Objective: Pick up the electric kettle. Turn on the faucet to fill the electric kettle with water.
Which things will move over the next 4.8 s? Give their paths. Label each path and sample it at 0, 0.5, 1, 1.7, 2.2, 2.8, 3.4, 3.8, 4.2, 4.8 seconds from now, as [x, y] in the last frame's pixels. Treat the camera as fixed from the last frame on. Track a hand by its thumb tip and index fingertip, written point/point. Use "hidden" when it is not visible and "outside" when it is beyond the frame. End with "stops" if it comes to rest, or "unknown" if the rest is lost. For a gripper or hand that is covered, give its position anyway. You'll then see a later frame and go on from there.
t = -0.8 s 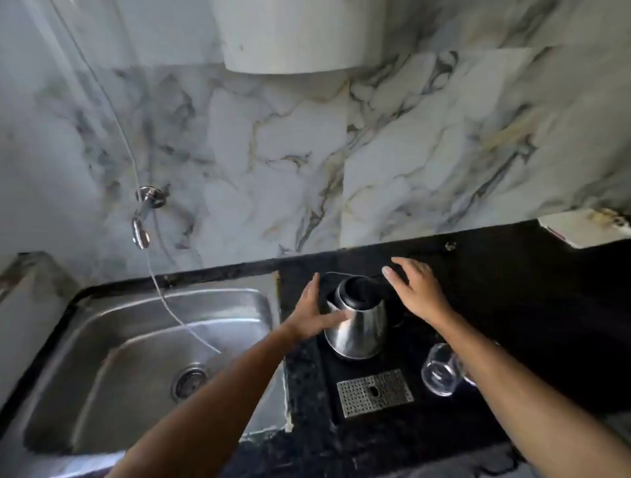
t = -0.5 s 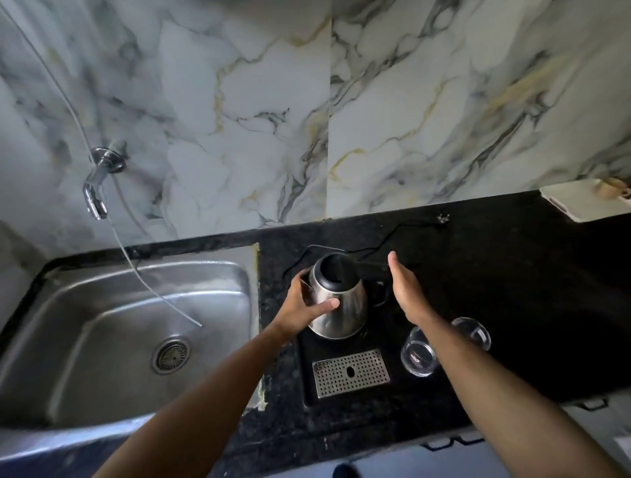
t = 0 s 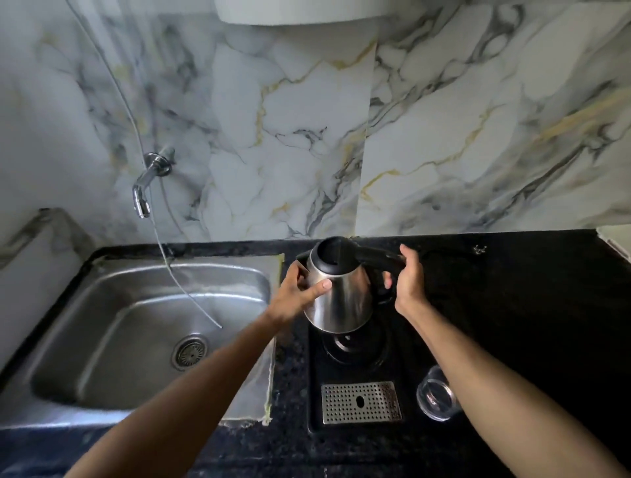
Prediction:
stainless steel electric kettle: [338, 289] [209, 262] [144, 263] [151, 257] stops
left hand: [332, 283]/[315, 261] [220, 237]/[199, 219] [175, 226]/[166, 194] [153, 204]/[144, 211] [148, 208]/[141, 212] [138, 203]/[140, 200] [140, 204]/[141, 201] [141, 204]/[142, 201] [142, 205]/[140, 201] [152, 203]/[143, 201]
right hand: [399, 246]/[387, 265] [267, 205]/[261, 230] [210, 220]/[198, 239] [203, 223]/[193, 240] [202, 219]/[193, 236] stops

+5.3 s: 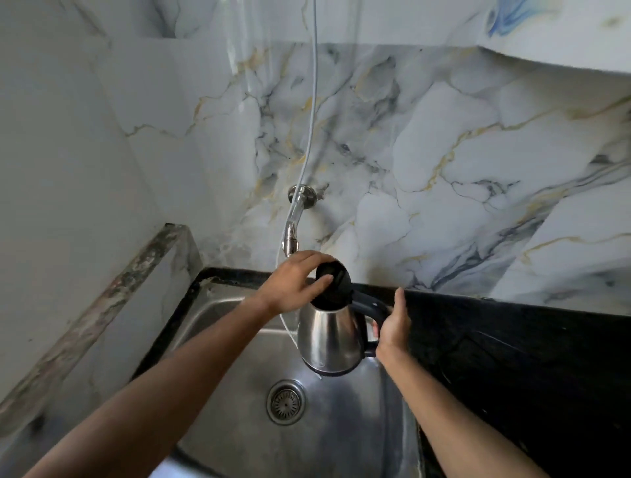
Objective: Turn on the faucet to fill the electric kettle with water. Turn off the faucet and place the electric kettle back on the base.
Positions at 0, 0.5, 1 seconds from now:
stainless steel electric kettle: [330, 327] [406, 360] [528, 390]
left hand: [330, 276]/[332, 260] [400, 331]/[408, 313] [482, 326]/[486, 348]
right hand: [398, 289]/[380, 307] [489, 316]/[464, 337] outside/[611, 371]

